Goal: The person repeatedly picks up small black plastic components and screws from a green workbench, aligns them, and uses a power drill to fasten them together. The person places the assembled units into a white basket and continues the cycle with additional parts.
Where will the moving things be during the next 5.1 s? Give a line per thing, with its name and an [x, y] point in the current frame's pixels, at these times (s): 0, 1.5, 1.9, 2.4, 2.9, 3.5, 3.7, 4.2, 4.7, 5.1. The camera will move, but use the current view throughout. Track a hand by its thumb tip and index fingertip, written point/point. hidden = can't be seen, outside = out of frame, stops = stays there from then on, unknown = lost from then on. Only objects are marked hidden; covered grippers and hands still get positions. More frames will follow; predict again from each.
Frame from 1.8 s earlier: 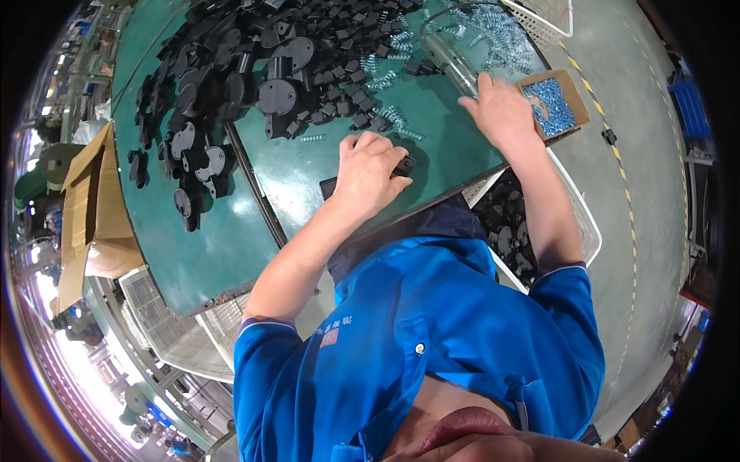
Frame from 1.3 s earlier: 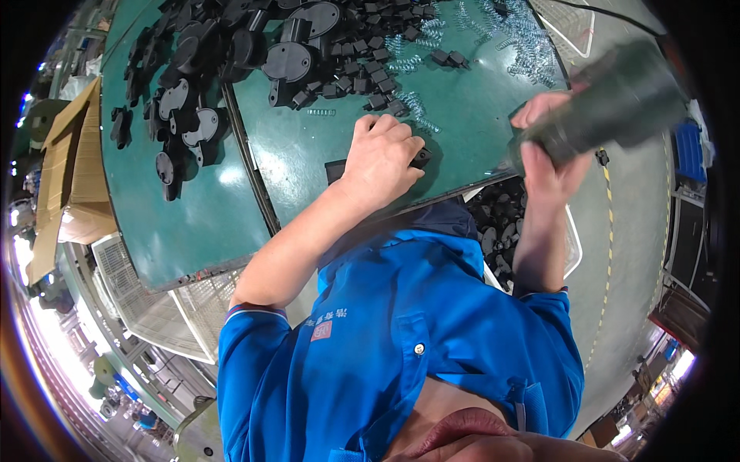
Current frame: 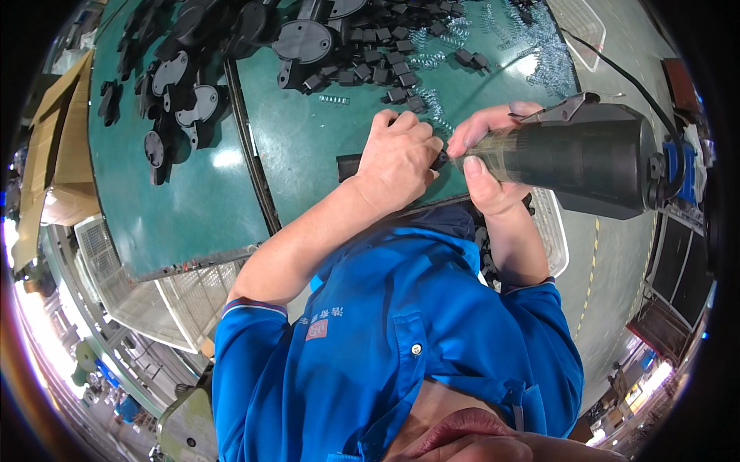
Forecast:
corded electric screwdriver: [567, 156] [519, 95] [519, 95] [519, 95] [519, 95] [523, 106] stops
black oval plastic housing: [393, 165] [415, 207] [543, 263] hidden hidden hidden hidden hidden hidden hidden
small metal coil spring: [334, 99] [334, 99] [334, 99] [374, 110] [448, 103] hidden hidden hidden [409, 169] [398, 134]
small blue screw: hidden hidden hidden hidden [585, 132] [534, 199] [531, 191] [539, 191] hidden hidden
left hand: [432, 171]/[432, 152] [411, 150]/[439, 159] [421, 160]/[423, 137] [368, 114]/[366, 101] [436, 106]/[441, 93] [518, 142]/[530, 137] [519, 141]/[530, 136] [523, 146]/[533, 139] [405, 173]/[414, 161] [376, 134]/[381, 130]
right hand: [451, 164]/[504, 98] [445, 178]/[426, 142] [549, 245]/[547, 220] [560, 142]/[562, 135] [584, 137]/[585, 131] [535, 204]/[534, 196] [532, 196]/[527, 188] [537, 196]/[542, 193] [446, 83]/[446, 79] [442, 138]/[445, 116]

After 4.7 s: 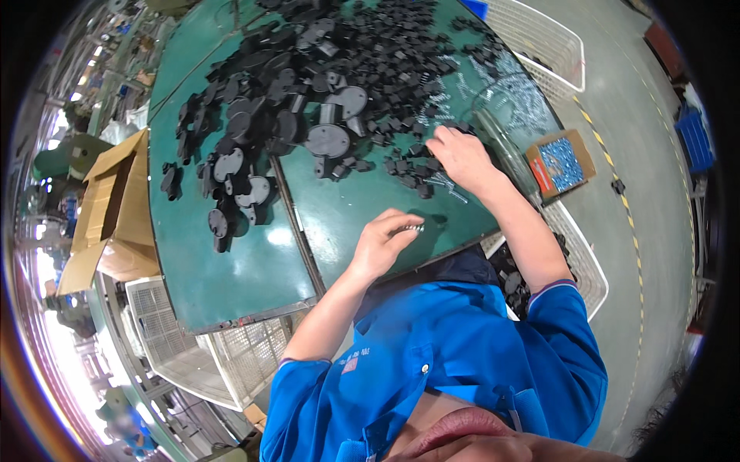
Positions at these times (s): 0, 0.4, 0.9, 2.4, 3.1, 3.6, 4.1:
black oval plastic housing: [327, 141] [327, 141] [327, 141] [327, 141] [322, 165] [334, 174] [368, 245]
small metal coil spring: [412, 228] [398, 202] [425, 211] [365, 227] [398, 227] [375, 251] [371, 201]
small black plastic block: hidden [435, 189] [443, 209] [385, 222] [413, 217] [384, 238] [398, 197]
left hand: [414, 233]/[420, 222] [387, 206]/[390, 202] [411, 213]/[413, 207] [375, 229]/[374, 221] [334, 188]/[308, 182] [347, 213]/[353, 197] [327, 216]/[363, 205]
right hand: [437, 153]/[437, 150] [433, 199]/[431, 181] [444, 219]/[443, 202] [388, 232]/[391, 216] [411, 227]/[414, 210] [384, 249]/[383, 229] [394, 206]/[403, 189]

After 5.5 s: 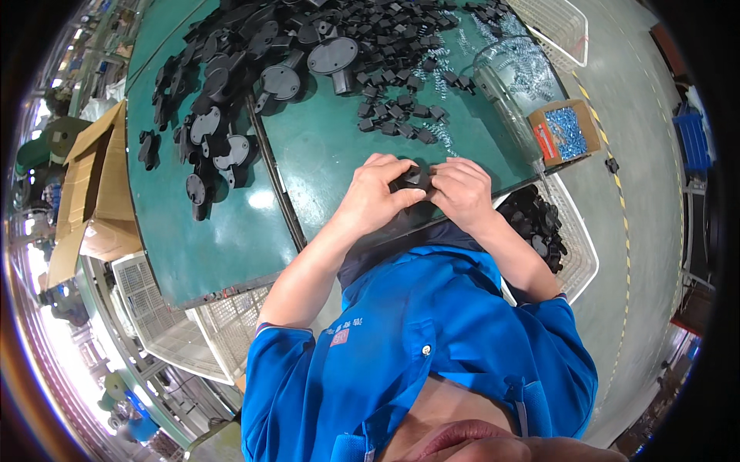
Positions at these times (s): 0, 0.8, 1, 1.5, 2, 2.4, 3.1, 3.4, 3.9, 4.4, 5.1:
corded electric screwdriver: [506, 113] [500, 101] [556, 111] [537, 143] [526, 149] [514, 151] [500, 88] [507, 105] stops
black oval plastic housing: [405, 194] [396, 192] [396, 191] [392, 194] [391, 195] [393, 194] [419, 188] [445, 217] [554, 267] hidden hidden
small blue screw: hidden hidden hidden [429, 172] hidden hidden [428, 165] [459, 172] hidden hidden hidden
left hand: [417, 195]/[416, 171] [424, 198]/[427, 173] [426, 198]/[428, 173] [427, 199]/[431, 175] [425, 199]/[428, 177] [425, 199]/[429, 183] [436, 188]/[436, 166] [433, 159]/[466, 174] [546, 251]/[547, 233] [447, 159]/[455, 151] [468, 124]/[473, 119]
right hand: [425, 193]/[436, 180] [503, 120]/[519, 95] [514, 137]/[529, 110] [479, 161]/[515, 101] [452, 169]/[481, 115] [440, 181]/[464, 120] [495, 112]/[515, 77] [488, 155]/[483, 126] [583, 215]/[586, 200] [554, 136]/[556, 131] [552, 141]/[552, 134]

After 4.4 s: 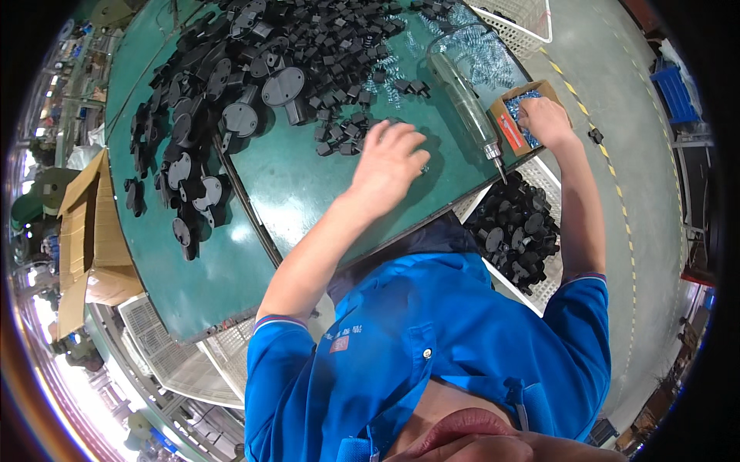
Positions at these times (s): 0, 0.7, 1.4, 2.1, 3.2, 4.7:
small metal coil spring: hidden hidden hidden hidden [388, 168] [386, 184]
small black plastic block: hidden hidden hidden hidden [407, 158] [397, 175]
small blue screw: hidden hidden [529, 177] [493, 177] hidden hidden
left hand: [412, 167]/[419, 158] [429, 127]/[433, 121] [497, 131]/[509, 126] [470, 147]/[478, 139] [378, 172]/[378, 165] [320, 116]/[286, 117]
right hand: [524, 122]/[526, 117] [522, 128]/[522, 120] [526, 186]/[526, 176] [491, 186]/[495, 176] [405, 169]/[400, 146] [393, 189]/[391, 170]

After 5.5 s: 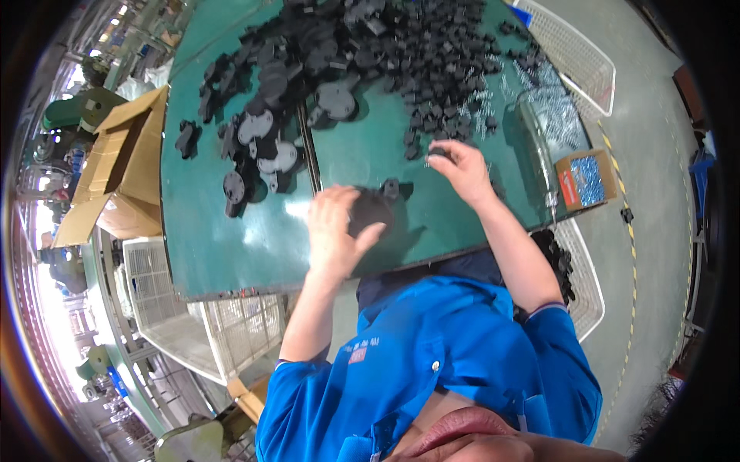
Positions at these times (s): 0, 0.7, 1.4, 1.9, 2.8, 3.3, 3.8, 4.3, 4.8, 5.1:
black oval plastic housing: [368, 214] [402, 212] [426, 238] [431, 235] [428, 216] [428, 217] [437, 231] [445, 219] [426, 208] [424, 207]
small metal coil spring: [427, 163] [457, 183] hidden hidden hidden hidden hidden hidden hidden hidden
small black plastic block: [438, 154] [468, 179] [445, 202] [455, 203] [483, 193] [496, 188] stops
small black plastic block: hidden hidden hidden hidden hidden [461, 211] [463, 199] [470, 196] hidden hidden
left hand: [376, 226]/[355, 193] [403, 196]/[400, 177] [408, 202]/[429, 187] [438, 215]/[442, 193] [446, 222]/[449, 200] [448, 220]/[449, 194] [443, 208]/[444, 185] [456, 208]/[456, 187] [446, 217]/[450, 194] [445, 217]/[449, 194]
right hand: [431, 161]/[431, 150] [464, 189]/[469, 169] [434, 210]/[445, 187] [454, 216]/[461, 198] [459, 164]/[459, 146] [465, 218]/[465, 202] [459, 209]/[463, 189] [463, 206]/[471, 192] [500, 181]/[517, 168] [527, 159]/[546, 142]

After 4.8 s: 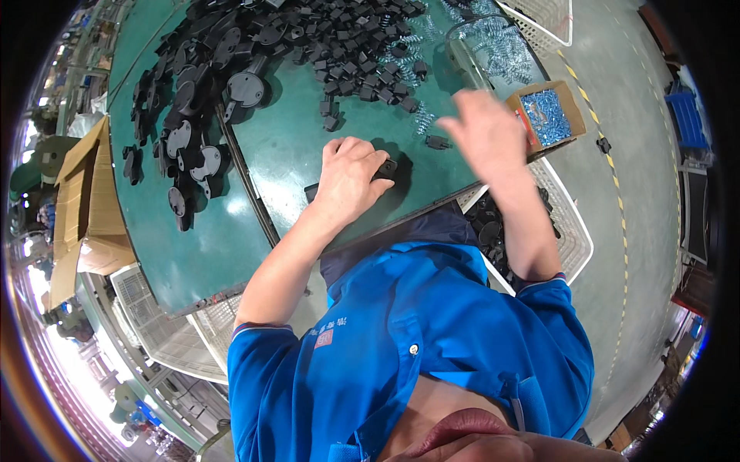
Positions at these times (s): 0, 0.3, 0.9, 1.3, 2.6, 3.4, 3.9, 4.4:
corded electric screwdriver: [476, 83] [476, 80] [479, 112] [462, 109] [474, 76] [482, 92] stops
black oval plastic housing: [353, 182] [354, 180] [359, 184] [359, 183] [392, 204] [551, 254] [518, 261] [548, 260]
left hand: [386, 182]/[385, 158] [385, 183]/[384, 158] [390, 185]/[390, 160] [391, 184]/[391, 160] [388, 153]/[415, 161] [501, 222]/[503, 217] [493, 259]/[490, 260] [449, 239]/[458, 216]
right hand: [441, 133]/[458, 114] [472, 102]/[492, 79] [422, 142]/[457, 87] [405, 142]/[447, 77] [467, 106]/[484, 69] [551, 234]/[551, 217] [526, 235]/[527, 200] [542, 236]/[548, 218]

